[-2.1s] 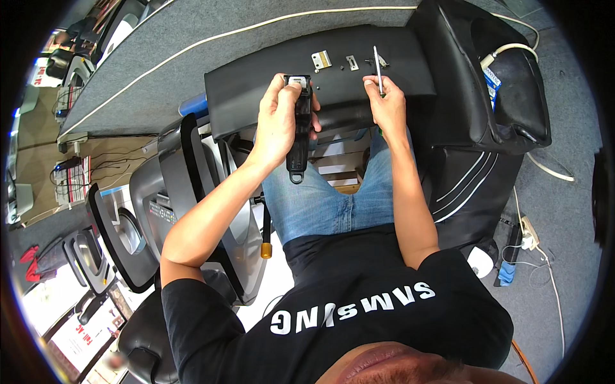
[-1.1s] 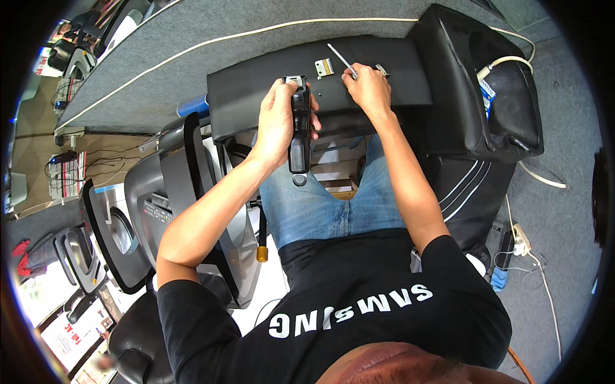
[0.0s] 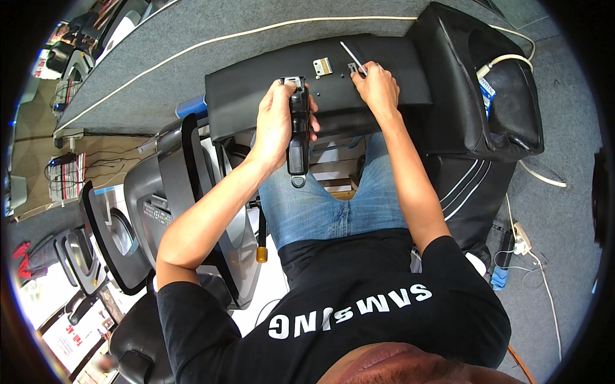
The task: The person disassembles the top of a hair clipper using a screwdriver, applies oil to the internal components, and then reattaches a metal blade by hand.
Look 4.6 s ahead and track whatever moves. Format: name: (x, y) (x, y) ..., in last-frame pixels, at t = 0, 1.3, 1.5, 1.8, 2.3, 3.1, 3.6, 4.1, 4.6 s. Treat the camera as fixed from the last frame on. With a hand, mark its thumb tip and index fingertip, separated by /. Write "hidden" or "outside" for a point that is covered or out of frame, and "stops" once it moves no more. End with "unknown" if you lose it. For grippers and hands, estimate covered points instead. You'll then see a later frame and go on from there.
green-handled screwdriver: (365, 74) (377, 72) (377, 75) (380, 78) (384, 86) (373, 99) (366, 101) stops
grey metal clipper blade: (353, 68) hidden hidden (359, 69) (360, 81) (334, 85) (324, 88) (322, 93) (318, 96)
right hand: (355, 75)/(365, 72) (357, 68)/(364, 73) (356, 71)/(358, 73) (359, 72)/(365, 58) (362, 77)/(360, 72) (344, 88)/(342, 80) (336, 93)/(336, 90) (333, 95)/(335, 94) (330, 99)/(332, 97)

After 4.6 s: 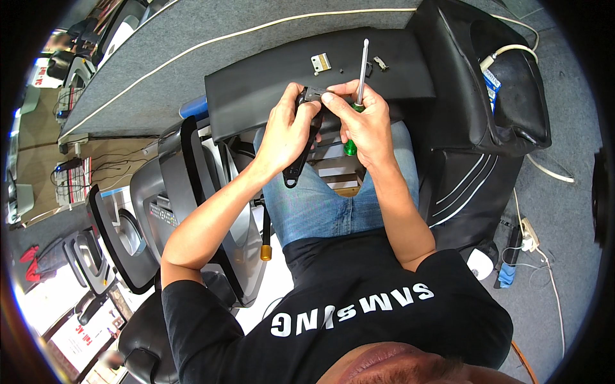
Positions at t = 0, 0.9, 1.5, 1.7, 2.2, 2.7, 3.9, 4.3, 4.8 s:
left hand: (314, 103)/(313, 104) (307, 90)/(313, 100) (310, 98)/(314, 100) (305, 96)/(315, 99) (303, 97)/(316, 101) (306, 97)/(315, 101) (297, 94)/(313, 100) (294, 93)/(312, 99) (291, 94)/(310, 99)

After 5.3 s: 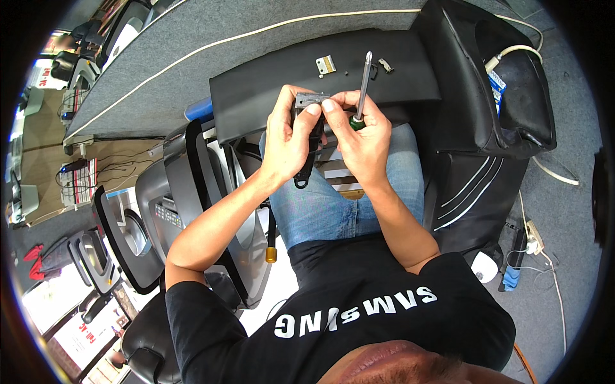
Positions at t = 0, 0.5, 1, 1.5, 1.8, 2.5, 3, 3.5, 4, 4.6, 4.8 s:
black hair clipper: (313, 139) (315, 140) (312, 141) (313, 141) (315, 142) (305, 131) (300, 135) (294, 131) (296, 131) (299, 132) (304, 134)
green-handled screwdriver: (359, 112) (359, 112) (359, 114) (360, 114) (361, 114) (363, 127) (365, 106) (374, 88) (360, 76) stops
grey metal clipper blade: (310, 99) (310, 99) (306, 97) (306, 99) (305, 103) (320, 137) (290, 81) (278, 79) (279, 78) (288, 79) (299, 87)
left hand: (313, 104)/(316, 103) (318, 103)/(315, 104) (313, 100)/(314, 101) (314, 102)/(314, 101) (314, 107)/(312, 101) (320, 128)/(306, 99) (294, 84)/(303, 93) (282, 82)/(298, 90) (282, 82)/(299, 90) (290, 83)/(305, 87) (301, 88)/(307, 93)
right hand: (327, 104)/(329, 105) (327, 103)/(328, 103) (327, 107)/(326, 102) (325, 106)/(326, 102) (325, 108)/(325, 105) (328, 127)/(324, 119) (344, 93)/(338, 94) (361, 81)/(360, 79) (349, 74)/(353, 73) stops

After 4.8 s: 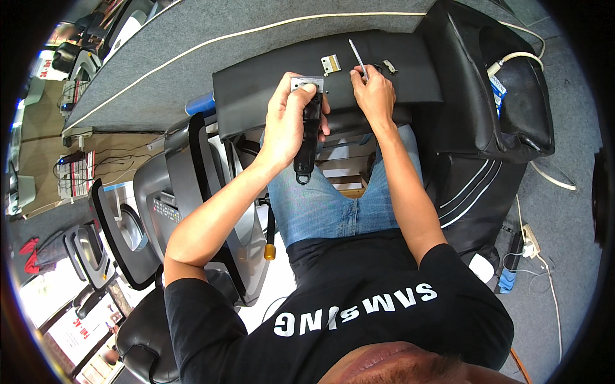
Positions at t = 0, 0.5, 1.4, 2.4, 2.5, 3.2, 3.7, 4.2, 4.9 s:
green-handled screwdriver: (366, 78) (365, 83) (338, 93) (352, 108) (352, 107) (358, 106) (349, 104) stops
grey metal clipper blade: (307, 84) (295, 75) (297, 77) (305, 84) (305, 84) (303, 81) (307, 84) (317, 90) (316, 89)
left hand: (309, 84)/(314, 90) (295, 78)/(311, 87) (296, 79)/(310, 84) (305, 86)/(307, 88) (306, 88)/(306, 89) (304, 84)/(307, 90) (308, 85)/(309, 90) (318, 94)/(316, 95) (315, 91)/(316, 95)
right hand: (355, 71)/(359, 72) (352, 77)/(356, 76) (330, 90)/(334, 91) (316, 99)/(319, 93) (317, 99)/(320, 93) (331, 97)/(337, 96) (322, 99)/(332, 91) stops

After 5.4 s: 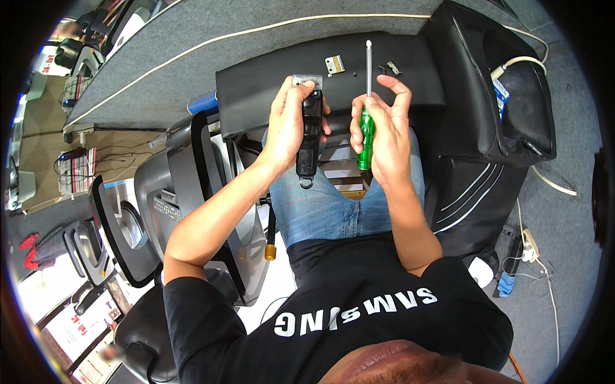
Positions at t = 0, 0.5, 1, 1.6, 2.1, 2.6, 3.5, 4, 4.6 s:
black hair clipper: (310, 132) (310, 132) (311, 132) (317, 134) (318, 134) (318, 135) (310, 132) (313, 135) (323, 141)
green-handled screwdriver: (368, 108) (389, 112) (406, 119) (397, 149) (394, 149) (395, 149) (391, 120) (382, 107) (374, 112)
grey metal clipper blade: (307, 82) (307, 81) (308, 83) (319, 91) (319, 91) (320, 92) (307, 82) (314, 87) (331, 97)
left hand: (308, 85)/(313, 92) (309, 84)/(312, 91) (311, 85)/(313, 93) (321, 92)/(320, 98) unknown
right hand: (373, 97)/(377, 82) (397, 122)/(380, 84) (410, 124)/(384, 110) (380, 132)/(368, 135) (368, 132)/(364, 135) (374, 131)/(365, 133) (389, 97)/(385, 118) (360, 101)/(359, 110) (345, 100)/(345, 102)

